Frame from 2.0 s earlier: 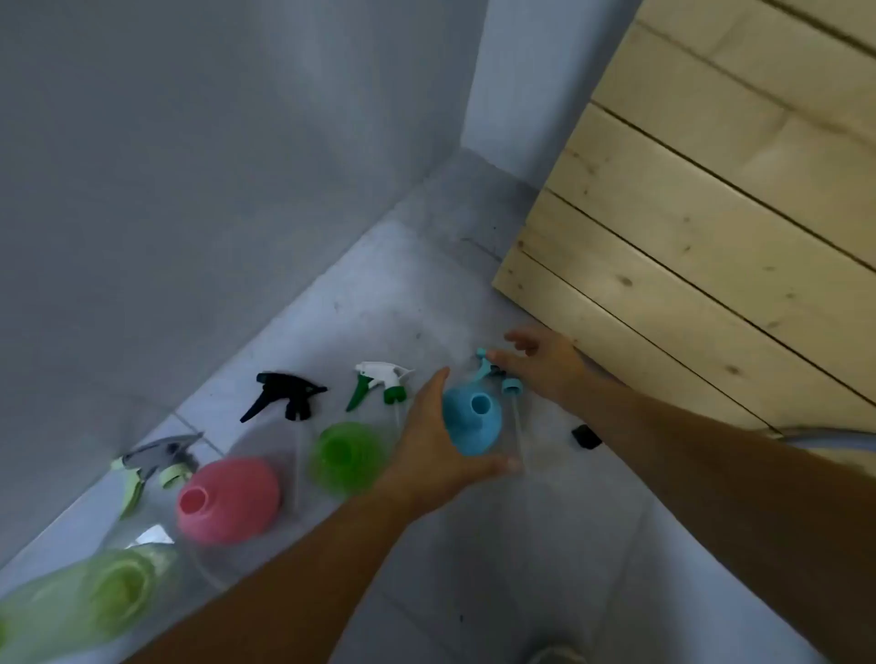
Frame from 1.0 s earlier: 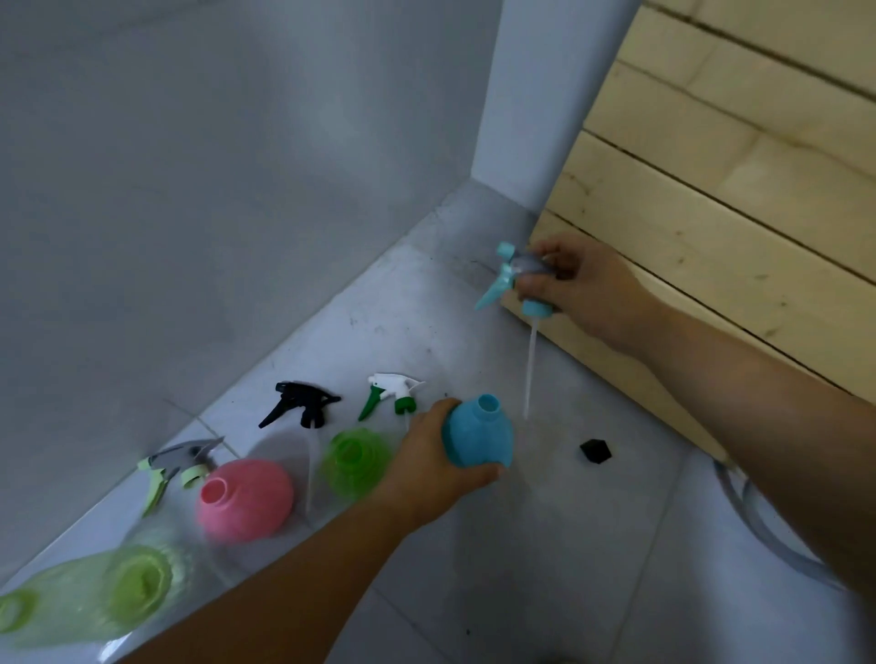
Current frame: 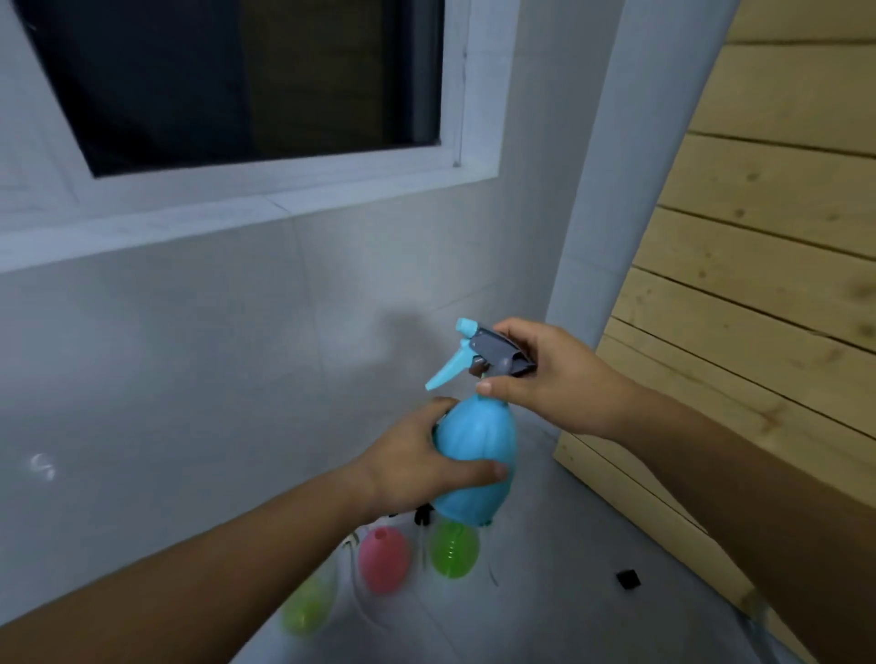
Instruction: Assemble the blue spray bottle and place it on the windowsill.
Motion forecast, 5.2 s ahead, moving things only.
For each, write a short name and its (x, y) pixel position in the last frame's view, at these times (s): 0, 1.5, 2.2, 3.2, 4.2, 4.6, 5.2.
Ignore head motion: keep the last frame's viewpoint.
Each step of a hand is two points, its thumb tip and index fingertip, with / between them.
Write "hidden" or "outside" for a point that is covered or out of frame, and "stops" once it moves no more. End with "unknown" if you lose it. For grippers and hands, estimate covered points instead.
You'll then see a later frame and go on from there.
blue bottle body: (475, 460) (479, 489) (476, 497) (474, 482) (443, 424) (435, 248) (431, 117)
blue and grey spray head: (490, 352) (465, 359) (459, 369) (468, 356) (421, 300) (425, 125) (429, 24)
left hand: (505, 472)/(481, 417) (503, 473)/(486, 454) (503, 465)/(497, 456) (496, 460)/(462, 453) (450, 395)/(461, 385) (440, 253)/(428, 249) (444, 112)/(425, 110)
right hand: (476, 383)/(474, 353) (479, 397)/(467, 382) (468, 408)/(459, 389) (479, 387)/(468, 377) (472, 382)/(456, 367) (450, 257)/(457, 228) (449, 114)/(452, 98)

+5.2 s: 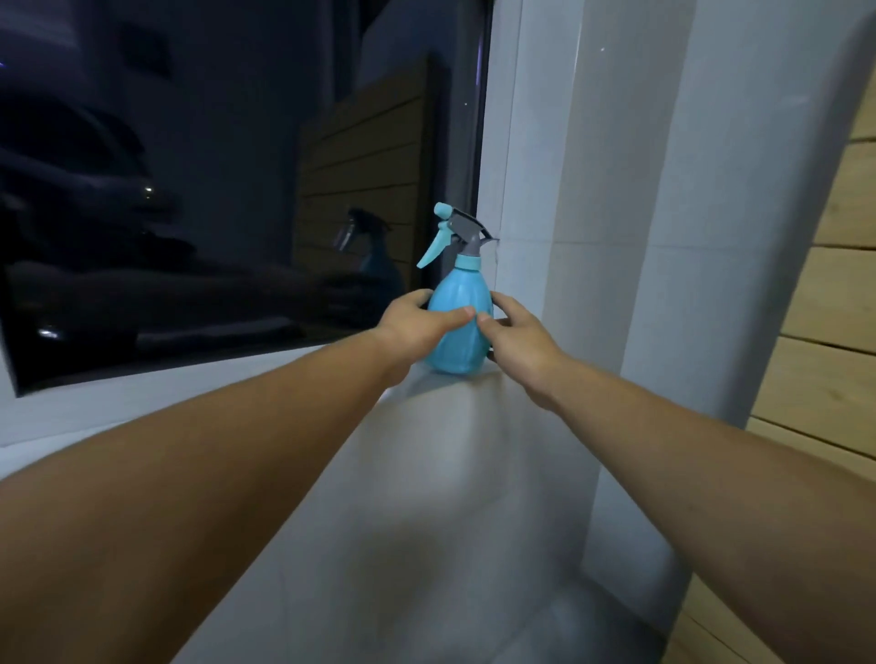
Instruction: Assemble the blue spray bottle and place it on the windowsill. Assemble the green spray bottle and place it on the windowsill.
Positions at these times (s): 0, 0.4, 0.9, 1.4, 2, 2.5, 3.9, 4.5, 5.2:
blue and grey spray head: (461, 229) (449, 240) stops
left hand: (475, 308)/(453, 300) (467, 314)/(442, 308) (462, 378)/(418, 357) outside outside outside outside outside outside
right hand: (481, 309)/(485, 289) (476, 317)/(480, 298) (540, 423)/(539, 411) outside outside outside outside outside outside

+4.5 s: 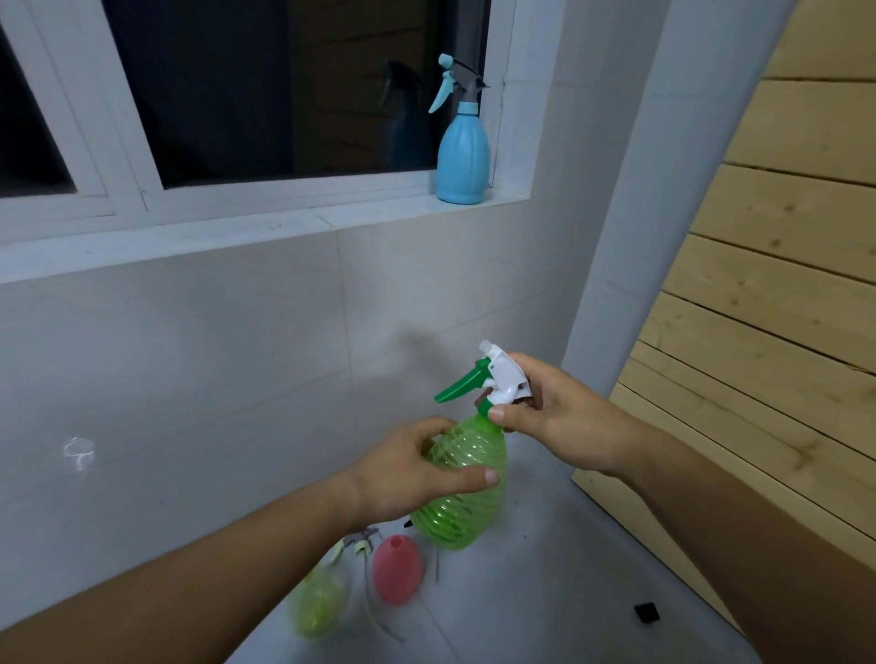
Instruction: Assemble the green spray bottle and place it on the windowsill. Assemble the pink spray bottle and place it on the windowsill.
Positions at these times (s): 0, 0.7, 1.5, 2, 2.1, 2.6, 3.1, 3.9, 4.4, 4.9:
green ribbed bottle body: (463, 482) (464, 485) (461, 488) (465, 483) (463, 479) (437, 396) (413, 225) (393, 167) stops
white and green spray head: (501, 375) (497, 371) (488, 377) (495, 371) (491, 368) (434, 288) (403, 93) (380, 68) stops
left hand: (492, 475)/(478, 454) (495, 467)/(486, 451) (490, 468)/(485, 455) (491, 467)/(490, 449) (492, 464)/(485, 446) (467, 374)/(450, 364) (414, 202)/(413, 184) (400, 148)/(382, 152) (392, 145)/(349, 133) (433, 429)/(414, 415)
right hand: (488, 410)/(475, 376) (476, 405)/(472, 371) (476, 415)/(470, 379) (490, 412)/(475, 385) (485, 410)/(474, 383) (486, 369)/(477, 353) (434, 217)/(429, 190) (407, 161)/(405, 149) (417, 167)/(428, 144) (473, 427)/(474, 430)

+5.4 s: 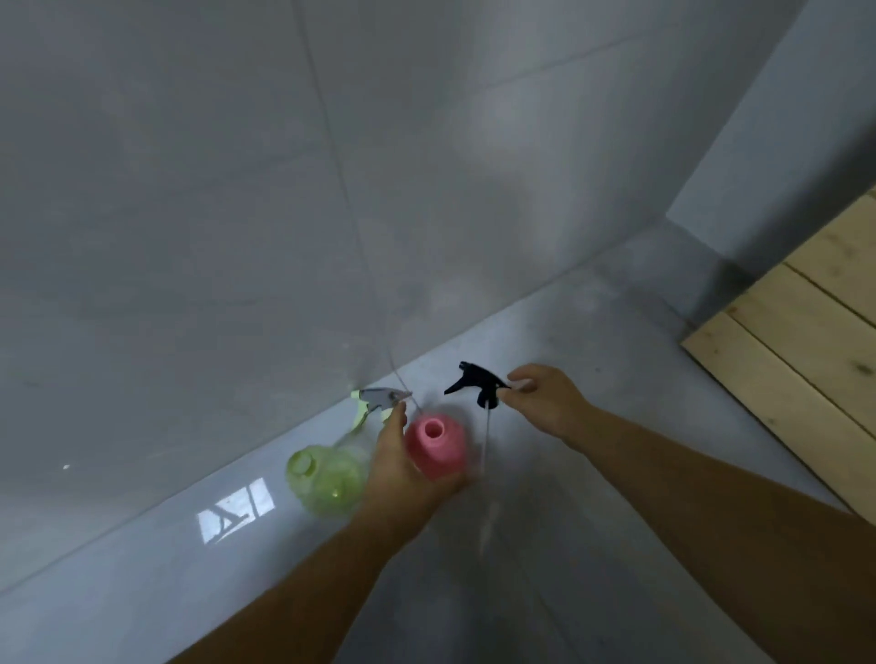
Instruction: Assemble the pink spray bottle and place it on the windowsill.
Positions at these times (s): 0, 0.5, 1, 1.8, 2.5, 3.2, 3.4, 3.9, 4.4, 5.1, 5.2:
pink bottle body: (437, 445) (440, 444) (447, 454) (492, 410) (595, 526) (556, 517) (574, 491) (641, 461) (618, 456) (646, 455) (642, 449)
black spray head: (479, 381) (474, 378) (489, 399) hidden hidden hidden hidden hidden hidden hidden hidden
left hand: (474, 486)/(437, 416) (464, 460)/(433, 417) (475, 485)/(442, 430) (598, 567)/(536, 298) unknown
right hand: (500, 391)/(511, 384) (469, 393)/(491, 377) (493, 409)/(496, 405) unknown

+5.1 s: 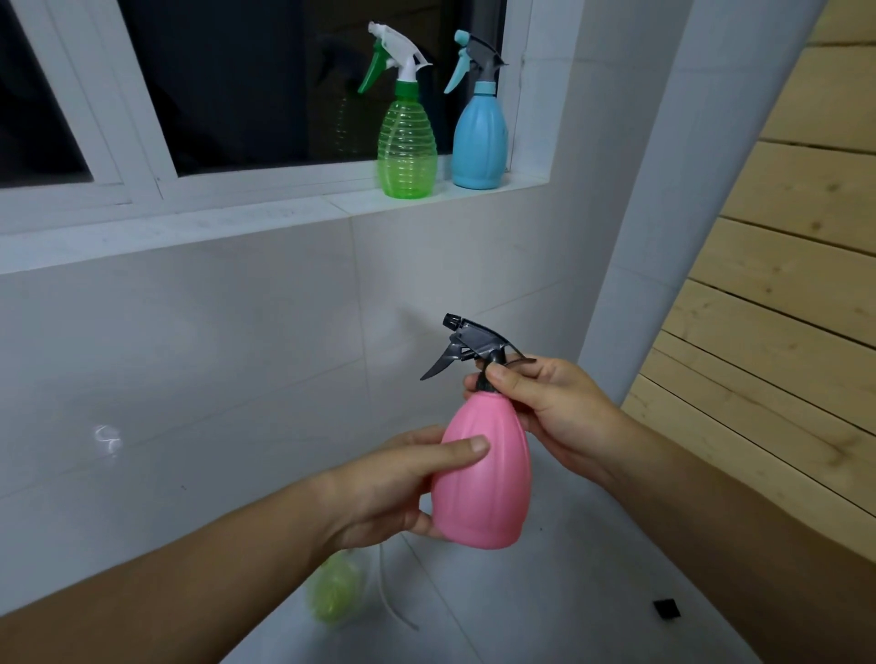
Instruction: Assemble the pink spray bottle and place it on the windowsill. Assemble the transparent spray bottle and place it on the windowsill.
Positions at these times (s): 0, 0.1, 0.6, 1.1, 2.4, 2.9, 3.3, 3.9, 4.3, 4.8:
pink bottle body: (482, 471) (481, 469) (461, 428) (394, 221) (318, 154) stops
black spray head: (475, 342) (476, 343) (453, 310) (387, 79) (291, 45) stops
transparent yellowish bottle body: (334, 587) (334, 587) (334, 587) (334, 587) (334, 587) (334, 587) (334, 587) (326, 585) (326, 576) (368, 488)
pale green and grey spray head: (374, 530) (374, 530) (374, 530) (374, 530) (374, 530) (374, 530) (374, 530) (368, 523) (376, 514) (426, 407)
left hand: (492, 452)/(496, 444) (497, 453)/(490, 440) (480, 411)/(453, 387) (390, 212)/(366, 183) (294, 141)/(250, 128) (335, 425)/(331, 437) (334, 603)/(316, 532) (340, 594)/(325, 553) (336, 586)/(325, 548) (377, 500)/(371, 459)
right hand: (485, 371)/(472, 376) (485, 372)/(476, 374) (487, 347)/(476, 342) (415, 182)/(422, 157) (348, 160)/(366, 143) (399, 410)/(405, 404) (381, 511)/(388, 514) (359, 527)/(376, 520) (368, 524)/(380, 516) (426, 418)/(425, 415)

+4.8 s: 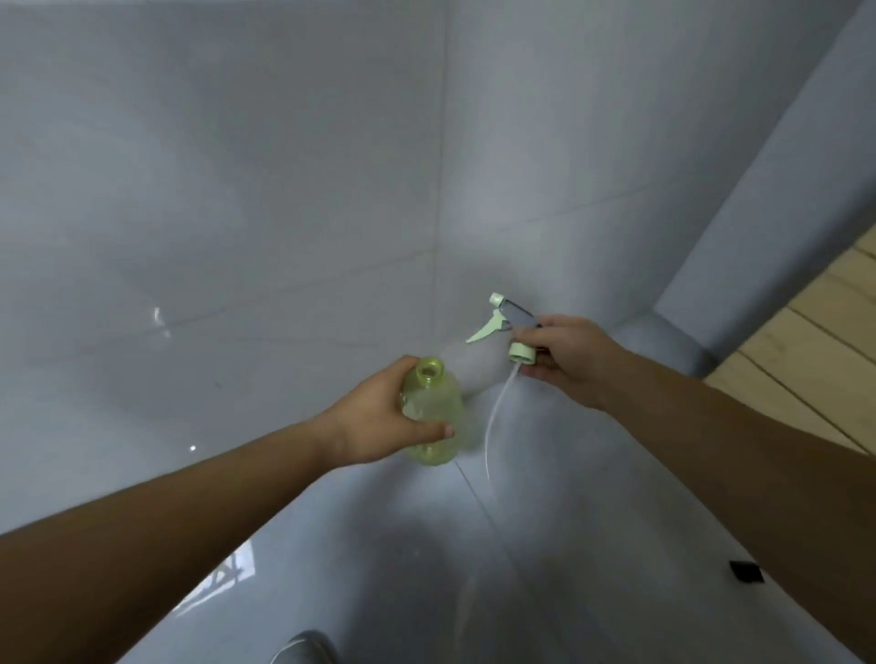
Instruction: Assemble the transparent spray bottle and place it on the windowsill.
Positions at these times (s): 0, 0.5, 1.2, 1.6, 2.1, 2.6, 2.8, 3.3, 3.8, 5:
transparent yellowish bottle body: (433, 411) (546, 387) (597, 415) (610, 447) (599, 461) (605, 464) (594, 456) (591, 467) (590, 417) outside
pale green and grey spray head: (509, 320) outside (774, 147) (761, 172) (749, 189) (780, 189) (761, 191) (761, 202) (731, 169) outside
left hand: (451, 430)/(440, 378) (603, 415)/(544, 354) (673, 418)/(616, 360) (702, 414)/(636, 367) (700, 414)/(635, 373) (679, 411)/(652, 379) (702, 414)/(644, 360) (687, 418)/(637, 381) (677, 376)/(607, 334) outside
right hand: (512, 335)/(512, 330) outside (699, 213)/(702, 186) (673, 241)/(662, 216) (667, 290)/(637, 216) (648, 276)/(640, 237) (655, 287)/(629, 220) (641, 291)/(639, 244) (647, 268)/(644, 252) outside

